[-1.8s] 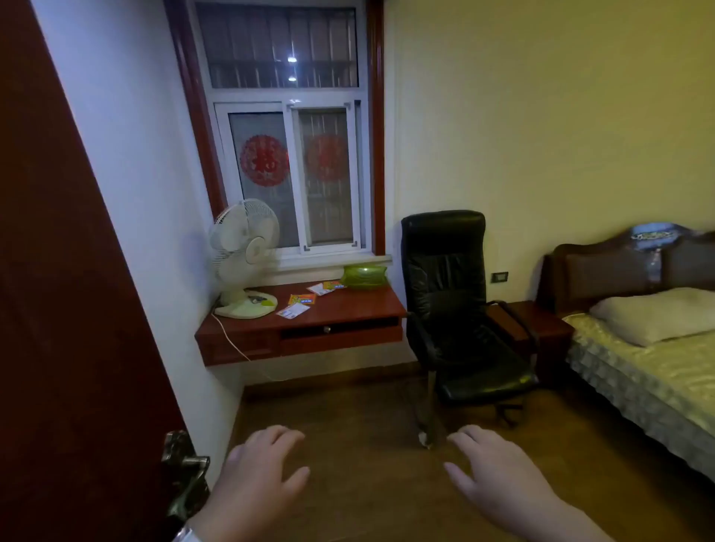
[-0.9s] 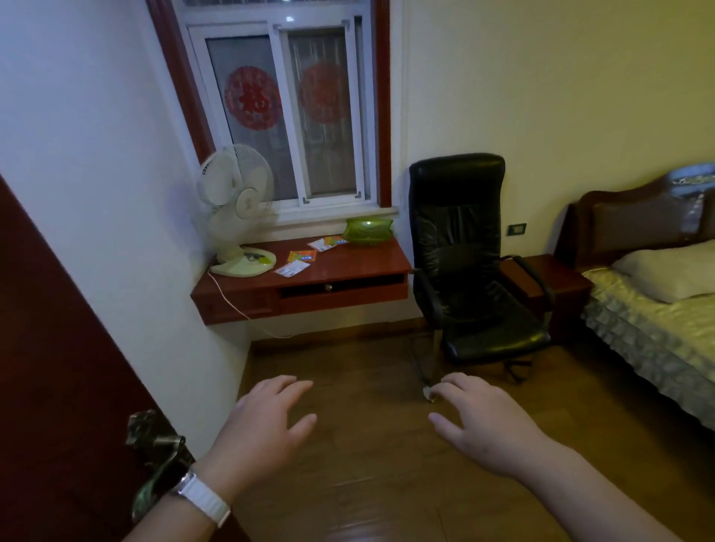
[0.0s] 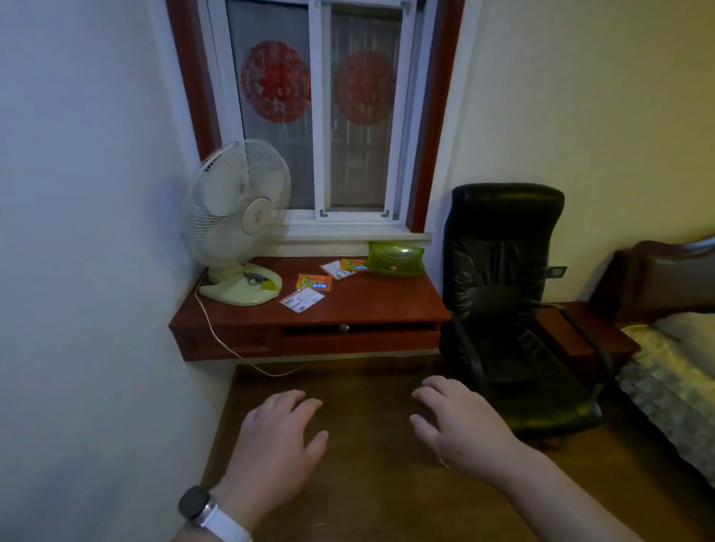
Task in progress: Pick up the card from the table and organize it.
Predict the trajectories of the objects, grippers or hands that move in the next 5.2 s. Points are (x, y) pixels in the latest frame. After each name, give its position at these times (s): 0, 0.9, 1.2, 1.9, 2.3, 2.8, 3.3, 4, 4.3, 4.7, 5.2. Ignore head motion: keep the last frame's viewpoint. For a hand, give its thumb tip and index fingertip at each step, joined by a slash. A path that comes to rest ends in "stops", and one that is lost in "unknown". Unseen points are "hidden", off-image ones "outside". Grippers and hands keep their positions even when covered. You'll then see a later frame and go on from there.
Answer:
heat patch packet, white label side up: (303, 300) (303, 300) (303, 300) (307, 299) (301, 303) (300, 310) (312, 296) (309, 270) (294, 275) (293, 281) (291, 286)
left hand: (332, 426)/(326, 385) (347, 279)/(340, 270) (331, 275)/(324, 269) (304, 281)/(301, 284) (294, 278)/(296, 278) (286, 279)/(288, 281) (283, 273)/(285, 278) (305, 256)/(306, 259) (293, 260)/(293, 259) (292, 264)/(292, 265) (290, 267)/(290, 270)
right hand: (405, 414)/(406, 383) (394, 274)/(391, 269) (372, 270)/(371, 267) (328, 282)/(329, 282) (305, 291)/(316, 285) (302, 301)/(315, 292) (321, 277)/(315, 273) (314, 241)/(315, 242) (324, 258)/(324, 259) (319, 277)/(319, 271) (316, 285)/(317, 274)

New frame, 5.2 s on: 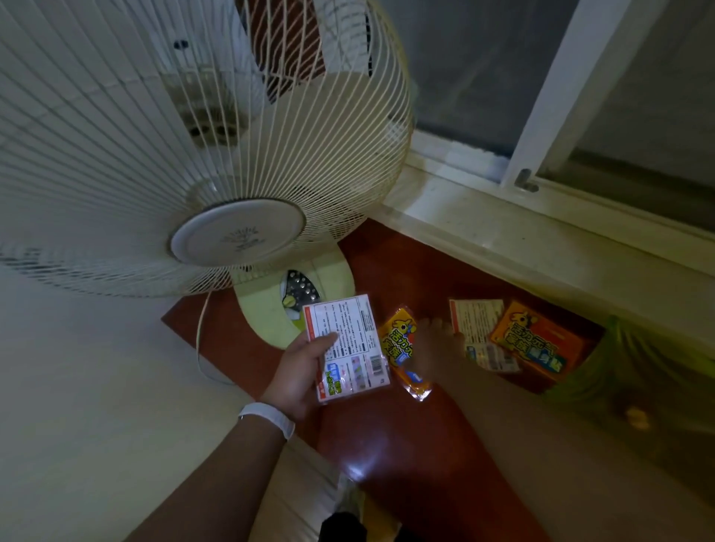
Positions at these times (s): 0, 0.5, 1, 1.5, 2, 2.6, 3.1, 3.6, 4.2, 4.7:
heat patch packet, white label side up: (346, 348) (347, 336) (347, 317) hidden hidden hidden hidden hidden hidden hidden
orange heat patch packet: (406, 353) (413, 350) (397, 299) (372, 320) (392, 312) (397, 318) (390, 322) (372, 339) (342, 364) (394, 354)
heat patch packet, white label side up: (481, 333) (481, 333) (481, 333) (481, 333) (475, 330) (477, 329) (472, 325) (430, 306) (358, 317) (370, 312)
left hand: (337, 341)/(344, 332) (336, 327)/(344, 319) (352, 297)/(365, 292) (367, 319)/(372, 306) (390, 306)/(395, 294) (398, 309)/(401, 299) (388, 315)/(393, 305) (366, 337)/(376, 325) (337, 301)/(372, 310) (366, 310)/(374, 300)
right hand: (401, 362)/(426, 326) (424, 347)/(425, 344) (410, 299)/(410, 296) (386, 320)/(390, 327) (469, 346)/(497, 348) (463, 356)/(510, 325) (480, 356)/(488, 334) (441, 306)/(443, 284) (373, 357)/(363, 338) (430, 335)/(427, 326)

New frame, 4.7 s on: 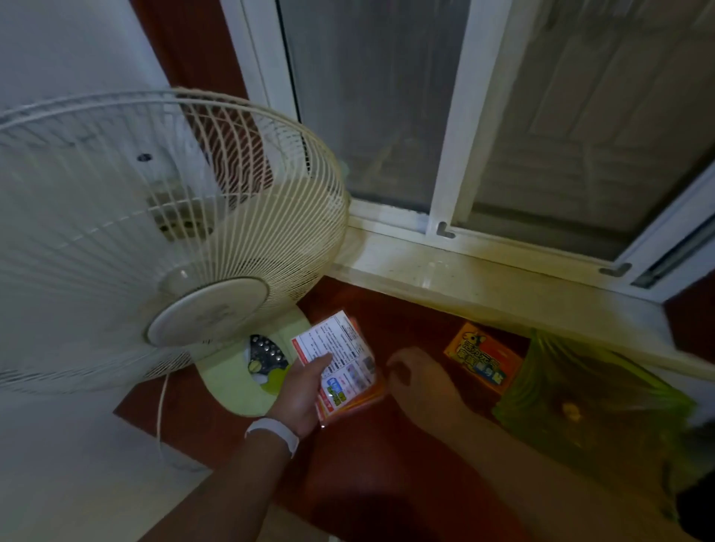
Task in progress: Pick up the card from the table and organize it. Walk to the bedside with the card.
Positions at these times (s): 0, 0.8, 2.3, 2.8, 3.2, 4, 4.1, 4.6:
orange heat patch packet: (363, 398) (392, 383) hidden hidden hidden hidden hidden hidden
heat patch packet, white label side up: (335, 362) (398, 321) (308, 398) hidden hidden hidden hidden hidden
orange heat patch packet: (484, 358) (478, 347) (367, 356) (328, 393) (338, 393) (421, 399) (443, 413) outside
left hand: (332, 360)/(337, 350) (364, 343)/(365, 332) (318, 352)/(347, 354) (328, 385)/(334, 371) (338, 384)/(343, 371) (427, 387)/(437, 377) (452, 401)/(461, 389) outside
right hand: (391, 372)/(388, 365) (456, 372)/(490, 328) (374, 337)/(375, 328) (334, 369)/(350, 361) (354, 381)/(363, 346) (432, 434)/(445, 389) (453, 454)/(471, 407) outside

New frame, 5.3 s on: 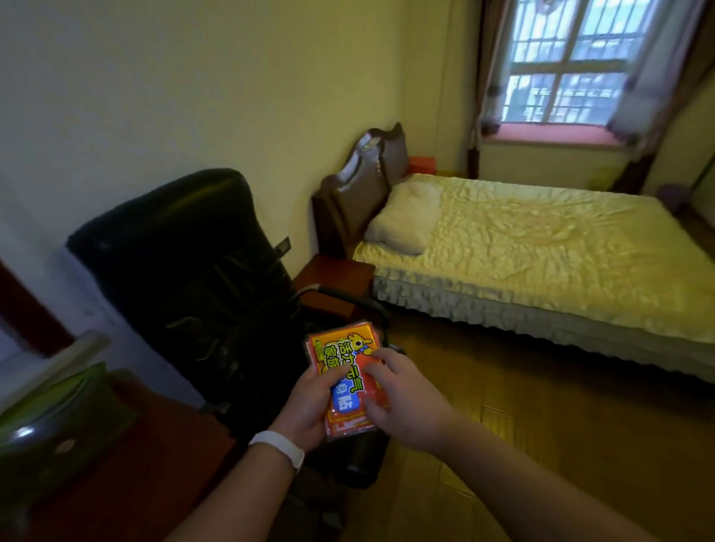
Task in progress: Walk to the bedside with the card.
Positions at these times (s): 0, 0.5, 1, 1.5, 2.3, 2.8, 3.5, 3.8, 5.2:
orange heat patch packet: (349, 377) (475, 338) (540, 292) (649, 288) outside outside outside outside outside
left hand: (351, 370)/(355, 360) (481, 335)/(482, 331) (544, 291)/(546, 292) (656, 286)/(658, 290) outside outside outside outside outside
right hand: (358, 394)/(358, 352) (488, 355)/(493, 330) (543, 302)/(558, 284) (654, 300)/(671, 288) outside outside outside outside outside

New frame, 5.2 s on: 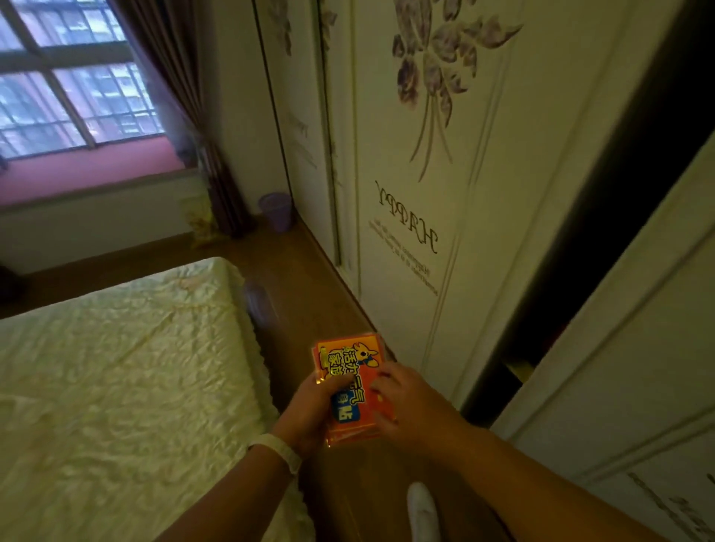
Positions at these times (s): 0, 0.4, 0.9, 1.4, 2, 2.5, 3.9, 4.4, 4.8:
orange heat patch packet: (352, 384) (339, 293) (316, 246) (266, 201) (240, 175) (245, 151) (153, 121) (123, 115) (89, 123)
left hand: (353, 382)/(358, 373) (342, 290)/(342, 286) (317, 244)/(317, 242) (266, 199)/(269, 201) (240, 173)/(242, 175) (245, 148)/(245, 153) (152, 121)/(152, 124) (122, 113)/(120, 117) (86, 122)/(84, 128)
right hand: (370, 408)/(367, 377) (358, 301)/(349, 283) (331, 248)/(321, 234) (276, 201)/(269, 190) (250, 175)/(244, 167) (254, 150)/(249, 145) (162, 120)/(157, 116) (134, 114)/(125, 111) (100, 120)/(89, 118)

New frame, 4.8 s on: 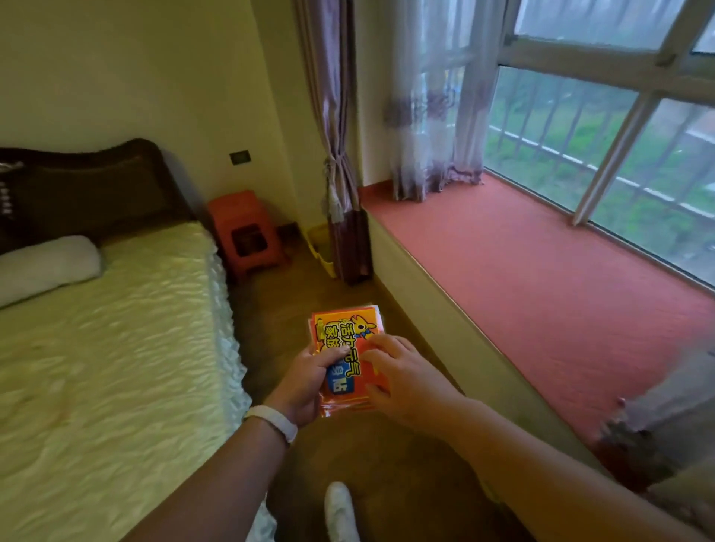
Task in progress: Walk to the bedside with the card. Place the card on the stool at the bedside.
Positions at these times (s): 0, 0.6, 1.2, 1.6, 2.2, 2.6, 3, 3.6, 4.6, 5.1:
orange heat patch packet: (349, 358) (250, 266) (232, 224) (235, 190) (211, 176) (188, 157) (183, 153) (190, 139) (196, 154) (213, 174)
left hand: (349, 351)/(351, 344) (251, 261)/(257, 260) (233, 220)/(236, 223) (236, 186)/(238, 189) (211, 172)/(214, 176) (189, 154)/(194, 158) (184, 152)/(188, 154) (190, 138)/(193, 141) (194, 151)/(196, 150) (209, 175)/(210, 176)
right hand: (364, 383)/(359, 352) (257, 277)/(254, 254) (241, 226)/(235, 213) (246, 192)/(238, 182) (218, 176)/(213, 169) (193, 156)/(189, 148) (189, 153)/(186, 148) (198, 138)/(194, 135) (201, 152)/(205, 153) (216, 170)/(219, 170)

